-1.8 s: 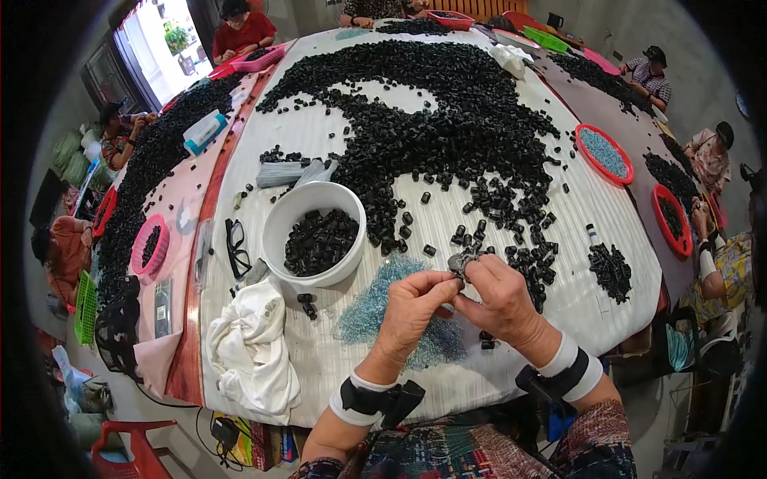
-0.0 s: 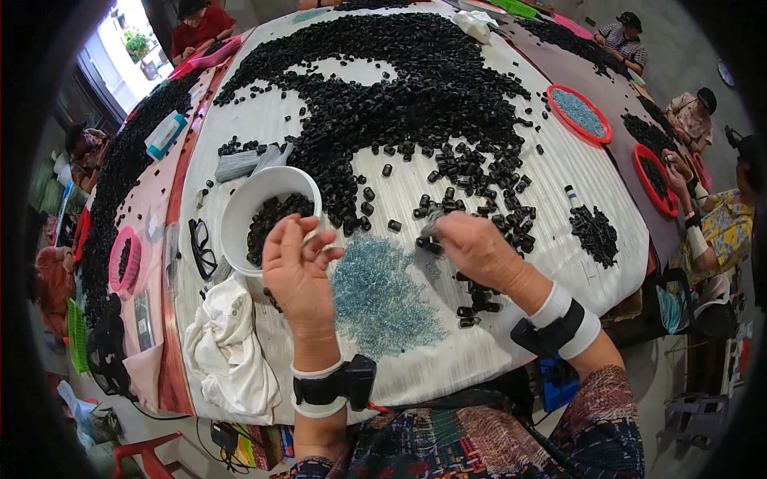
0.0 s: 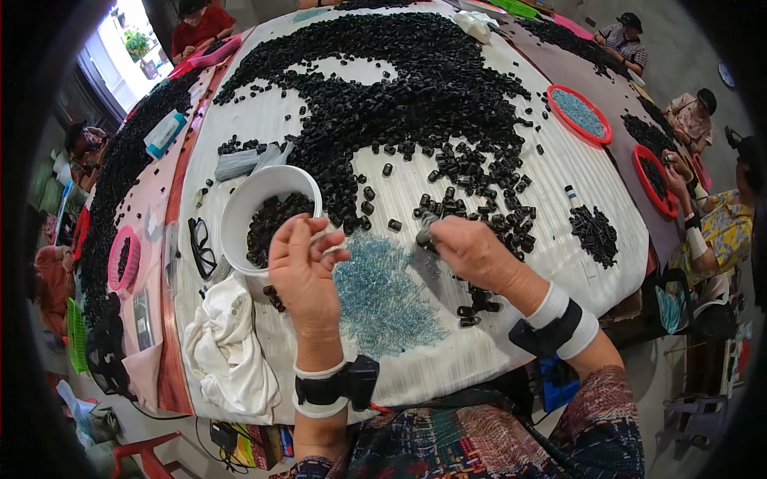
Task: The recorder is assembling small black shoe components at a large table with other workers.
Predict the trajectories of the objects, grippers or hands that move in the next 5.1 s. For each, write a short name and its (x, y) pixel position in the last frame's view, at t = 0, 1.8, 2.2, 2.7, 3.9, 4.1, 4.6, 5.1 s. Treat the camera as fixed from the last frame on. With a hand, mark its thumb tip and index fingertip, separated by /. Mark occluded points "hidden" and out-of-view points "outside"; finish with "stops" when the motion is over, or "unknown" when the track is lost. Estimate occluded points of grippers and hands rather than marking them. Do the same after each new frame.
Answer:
small black plastic cap: hidden hidden (422, 253) (396, 241) hidden hidden hidden hidden
left hand: (295, 225)/(301, 214) (409, 250)/(410, 243) (407, 251)/(410, 247) (394, 244)/(392, 238) (410, 256)/(422, 258) (417, 254)/(423, 260) (415, 254)/(420, 277) (420, 260)/(427, 260)
right hand: (442, 242)/(438, 239) (445, 239)/(434, 220) (433, 263)/(425, 244) (462, 259)/(455, 250) (432, 262)/(432, 253) (436, 253)/(435, 246) (446, 250)/(448, 238) (460, 253)/(469, 247)

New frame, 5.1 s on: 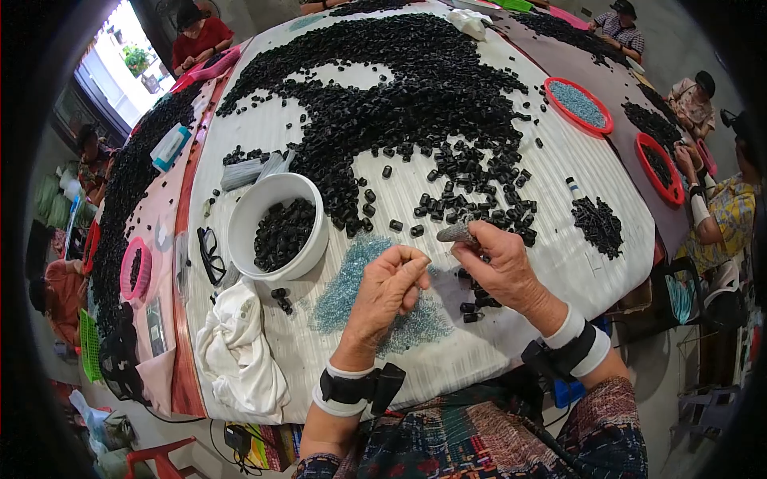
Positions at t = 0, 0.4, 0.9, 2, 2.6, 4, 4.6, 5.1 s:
small black plastic cap: hidden (420, 260) (432, 260) (417, 247) (410, 246) (412, 252) (416, 249) (426, 254)
left hand: (421, 259)/(428, 258) (423, 261)/(429, 248) (430, 269)/(429, 257) (413, 253)/(415, 244) (406, 252)/(407, 243) (410, 259)/(409, 250) (414, 257)/(414, 249) (424, 260)/(424, 251)
right hand: (460, 250)/(469, 245) (458, 252)/(462, 242) (453, 259)/(450, 248) (505, 230)/(505, 218) (517, 234)/(520, 226) (475, 242)/(475, 235) (454, 231)/(455, 230) (446, 240)/(444, 223)

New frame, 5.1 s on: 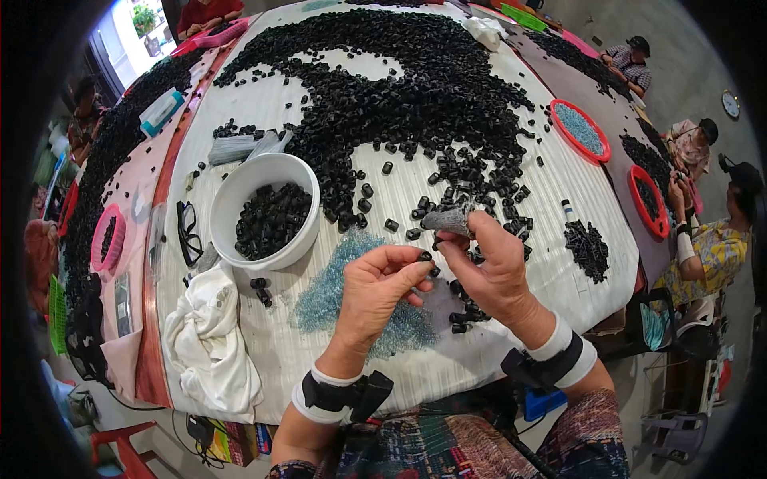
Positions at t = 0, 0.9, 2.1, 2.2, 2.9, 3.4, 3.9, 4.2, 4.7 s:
left hand: (423, 264)/(422, 255) (428, 267)/(426, 261) (419, 263)/(422, 263) (420, 262)/(425, 262) (366, 231)/(374, 226) (259, 209)/(263, 206) (347, 224)/(351, 220) (412, 258)/(412, 255) (387, 242)/(390, 235)
right hand: (448, 246)/(450, 229) (444, 263)/(444, 255) (426, 281)/(437, 264) (430, 276)/(442, 261) (487, 222)/(492, 211) (470, 259)/(463, 244) (440, 276)/(433, 261) (442, 278)/(438, 254) (432, 260)/(422, 253)

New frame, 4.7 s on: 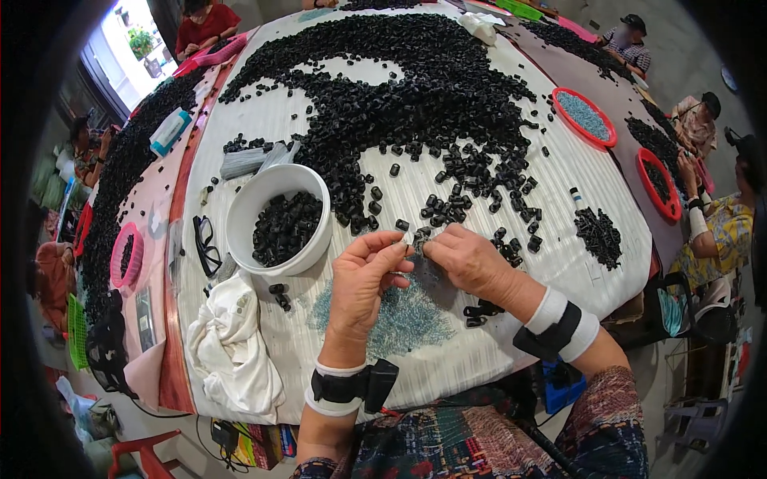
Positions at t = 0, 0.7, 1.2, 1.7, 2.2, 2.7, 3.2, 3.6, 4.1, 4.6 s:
small black plastic cap: (438, 261) (431, 253) (433, 263) (434, 257) (412, 242) stops
left hand: (396, 244)/(399, 236) (423, 263)/(425, 249) (432, 267)/(434, 256) (432, 266)/(431, 254) (414, 250)/(410, 240) (411, 249)/(406, 241) stops
right hand: (443, 258)/(432, 252) (441, 246)/(439, 228) (448, 261)/(449, 250) (453, 257)/(452, 245) (485, 232)/(484, 222) (468, 227)/(461, 219) (493, 224)/(494, 220) (493, 241)/(487, 231) (518, 252)/(512, 242) (471, 243)/(466, 236)

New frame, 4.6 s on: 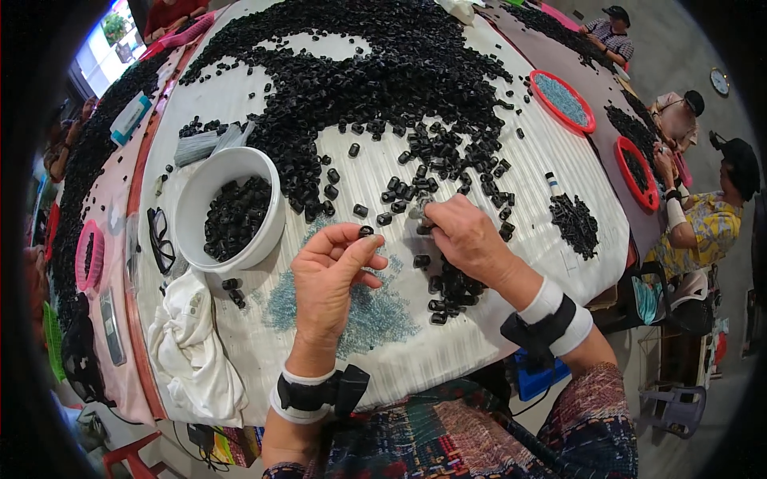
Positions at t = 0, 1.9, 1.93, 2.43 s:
right hand: (438, 229)/(432, 221) (465, 297)/(464, 293) (469, 288)/(468, 284) (457, 230)/(455, 227)

